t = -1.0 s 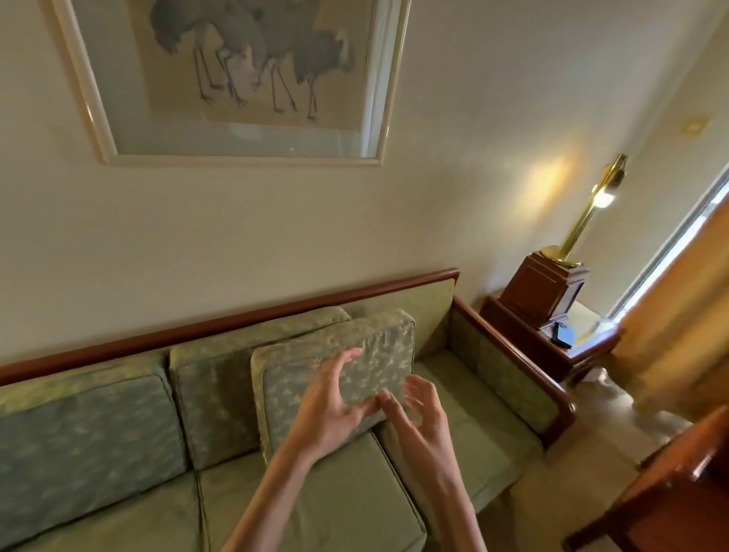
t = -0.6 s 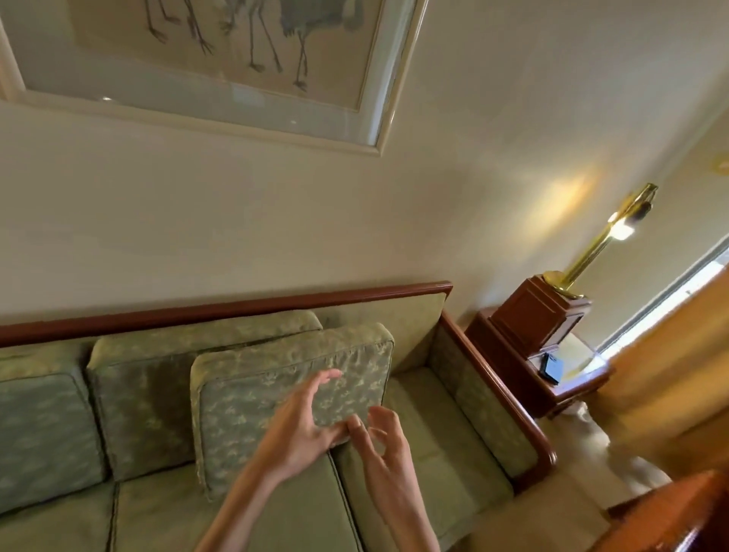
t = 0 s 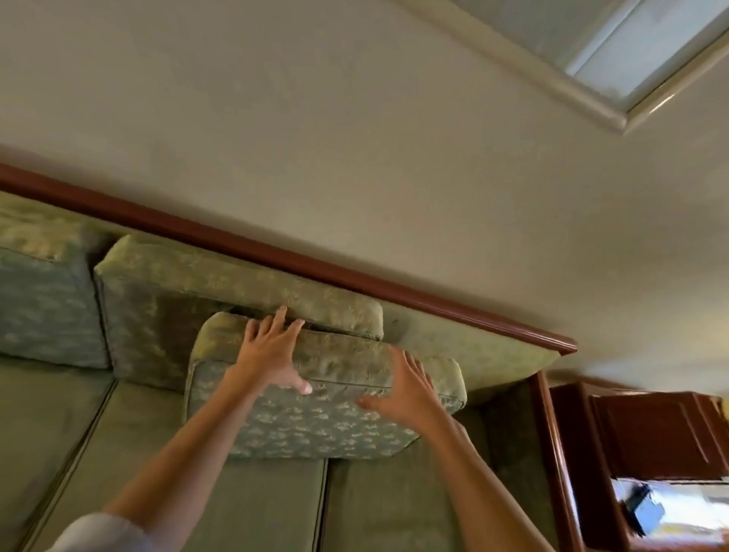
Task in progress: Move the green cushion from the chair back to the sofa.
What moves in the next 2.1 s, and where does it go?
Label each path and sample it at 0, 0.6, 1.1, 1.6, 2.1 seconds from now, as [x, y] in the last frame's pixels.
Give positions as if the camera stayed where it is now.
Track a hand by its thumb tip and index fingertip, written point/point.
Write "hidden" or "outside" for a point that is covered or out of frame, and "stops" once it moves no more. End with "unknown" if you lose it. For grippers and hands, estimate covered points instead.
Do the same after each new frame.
green floral back cushion: [322, 387] [336, 422] [475, 419] [480, 378] [481, 377]
left hand: [312, 388]/[298, 311] [311, 443]/[295, 378] [460, 429]/[434, 369] [458, 363]/[443, 320] [475, 376]/[481, 329]
right hand: [351, 397]/[387, 343] [394, 438]/[387, 391] [523, 417]/[513, 379] [519, 377]/[525, 339] [480, 376]/[491, 333]

